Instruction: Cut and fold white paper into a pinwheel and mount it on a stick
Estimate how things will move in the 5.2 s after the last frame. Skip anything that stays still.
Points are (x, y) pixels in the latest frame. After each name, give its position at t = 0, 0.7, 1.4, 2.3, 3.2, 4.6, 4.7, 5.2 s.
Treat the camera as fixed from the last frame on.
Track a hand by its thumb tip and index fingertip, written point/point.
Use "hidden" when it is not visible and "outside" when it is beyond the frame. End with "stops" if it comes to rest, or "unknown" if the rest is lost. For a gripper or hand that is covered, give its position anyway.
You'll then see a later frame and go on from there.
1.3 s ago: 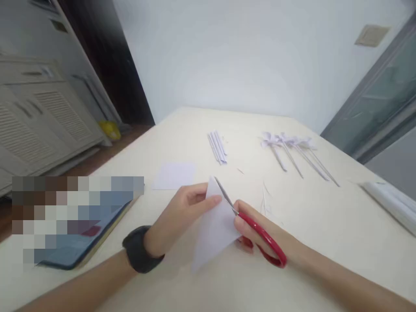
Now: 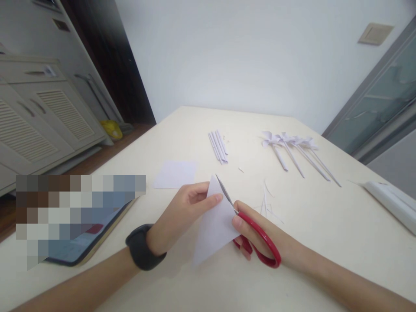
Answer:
folded white paper triangle: (214, 223) (211, 228) (216, 231) (215, 232) (217, 239) (221, 243) stops
left hand: (223, 195)/(231, 194) (219, 194)/(220, 203) (222, 195)/(224, 209) (222, 196)/(224, 211) (217, 192)/(212, 212) (222, 199)/(218, 219) stops
right hand: (233, 222)/(241, 232) (232, 222)/(241, 233) (234, 224)/(242, 235) (232, 225)/(240, 235) (232, 225)/(233, 236) stops

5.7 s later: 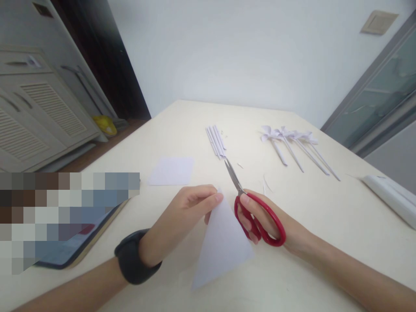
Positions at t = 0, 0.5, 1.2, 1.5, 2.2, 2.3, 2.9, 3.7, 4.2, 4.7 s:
red-handled scissors: (247, 203) (252, 196) (260, 187) (260, 187) (251, 212) (250, 216) (247, 220) (246, 221) (253, 207) (247, 221)
folded white paper triangle: (220, 243) (223, 221) (231, 224) (230, 223) (206, 203) (205, 203) (203, 206) (204, 207) stops
left hand: (223, 195)/(210, 218) (214, 185)/(216, 199) (237, 216)/(239, 218) (234, 213)/(236, 220) (219, 198)/(222, 197) (219, 197)/(222, 197) (218, 195)/(221, 198) (219, 195)/(223, 196) (222, 197)/(223, 200) (222, 199)/(226, 202)
right hand: (242, 201)/(252, 224) (243, 222)/(248, 207) (248, 209)/(256, 196) (248, 209)/(254, 197) unknown

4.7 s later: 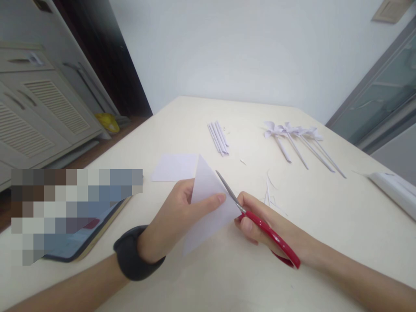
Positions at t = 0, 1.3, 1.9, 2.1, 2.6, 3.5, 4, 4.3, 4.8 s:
red-handled scissors: (252, 218) (252, 216) (251, 216) (251, 215) (250, 217) (255, 192) (257, 193) (257, 189) (253, 194)
folded white paper triangle: (208, 205) (211, 203) (211, 208) (212, 210) (211, 215) (224, 241) (224, 252) (220, 238) (224, 251)
left hand: (226, 195)/(230, 198) (226, 195)/(230, 197) (215, 183)/(218, 190) (217, 183)/(220, 191) (219, 186)/(221, 193) (241, 210)/(243, 223) (243, 226)/(244, 239) (239, 208)/(237, 221) (239, 223)/(238, 235)
right hand: (238, 224)/(249, 223) (236, 223)/(248, 231) (236, 221)/(250, 227) (236, 223)/(249, 227) (234, 221)/(252, 228) (243, 210)/(252, 201) (245, 210)/(254, 198) (246, 207)/(256, 194) (243, 215)/(253, 201)

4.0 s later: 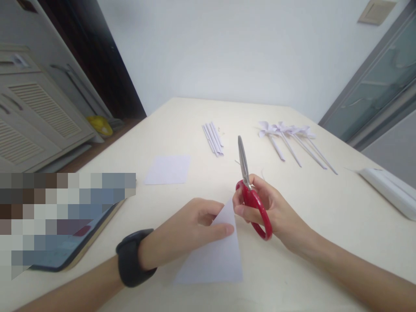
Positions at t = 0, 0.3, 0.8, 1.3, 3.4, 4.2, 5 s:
red-handled scissors: (249, 193) (249, 189) (245, 194) (246, 197) (258, 190) (258, 178) (253, 188)
folded white paper triangle: (216, 253) (213, 239) (217, 252) (222, 254) (227, 229) (226, 195) (215, 193)
left hand: (236, 226)/(237, 240) (231, 209)/(230, 222) (232, 224)/(232, 235) (235, 227)/(238, 237) (233, 214)/(241, 213) (222, 194)/(223, 194) (235, 211)/(229, 224)
right hand: (237, 210)/(246, 198) (239, 208)/(248, 194) (235, 215)/(245, 201) (236, 216)/(245, 201) (243, 204)/(256, 189) (247, 191)/(253, 186) (240, 201)/(250, 192)

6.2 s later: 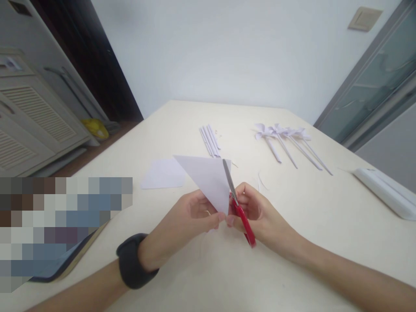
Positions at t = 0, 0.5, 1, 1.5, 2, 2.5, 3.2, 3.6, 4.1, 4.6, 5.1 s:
red-handled scissors: (238, 205) (238, 207) (235, 211) (262, 179) (256, 188) (243, 205) (236, 225) (236, 225) (235, 226) stops
folded white paper triangle: (210, 179) (212, 176) (206, 182) (218, 195) (219, 185) (188, 190) (177, 188) (183, 191) stops
left hand: (227, 213)/(230, 207) (225, 212)/(228, 204) (221, 201)/(218, 211) (225, 213)/(228, 217) (228, 218)/(229, 223) (212, 203)/(206, 232) (202, 200)/(195, 231) (208, 202)/(194, 234) (212, 201)/(197, 237) stops
right hand: (226, 225)/(239, 207) (226, 221)/(238, 207) (225, 226)/(237, 209) (248, 193)/(263, 182) (242, 204)/(256, 193) (245, 208)/(243, 214) (227, 233)/(227, 230) (225, 230)/(226, 231) stops

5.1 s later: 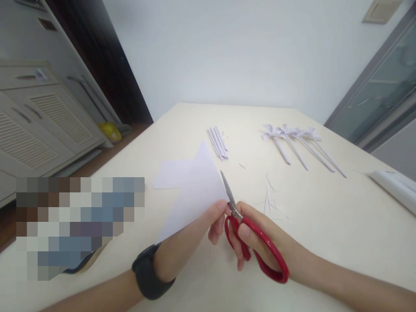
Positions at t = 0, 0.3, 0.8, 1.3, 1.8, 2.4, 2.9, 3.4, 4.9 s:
red-handled scissors: (243, 225) (244, 223) (253, 201) (251, 211) (251, 193) (257, 208) stops
folded white paper triangle: (196, 192) (197, 191) (218, 174) (215, 195) (223, 207) (224, 207) (227, 210) (233, 196) (247, 191)
left hand: (223, 201)/(211, 238) (225, 200)/(213, 237) (202, 167)/(220, 171) (223, 192)/(228, 177) (230, 201)/(235, 185) (229, 204)/(230, 184) (226, 205)/(233, 186) (232, 215)/(229, 180) (232, 204)/(239, 192)
right hand: (236, 229)/(239, 234) (237, 227)/(240, 233) (246, 205)/(252, 212) (240, 213)/(250, 216) (254, 198)/(251, 191) (249, 201)/(246, 206) (245, 210)/(245, 216) (248, 197)/(258, 205) (248, 202)/(250, 203)

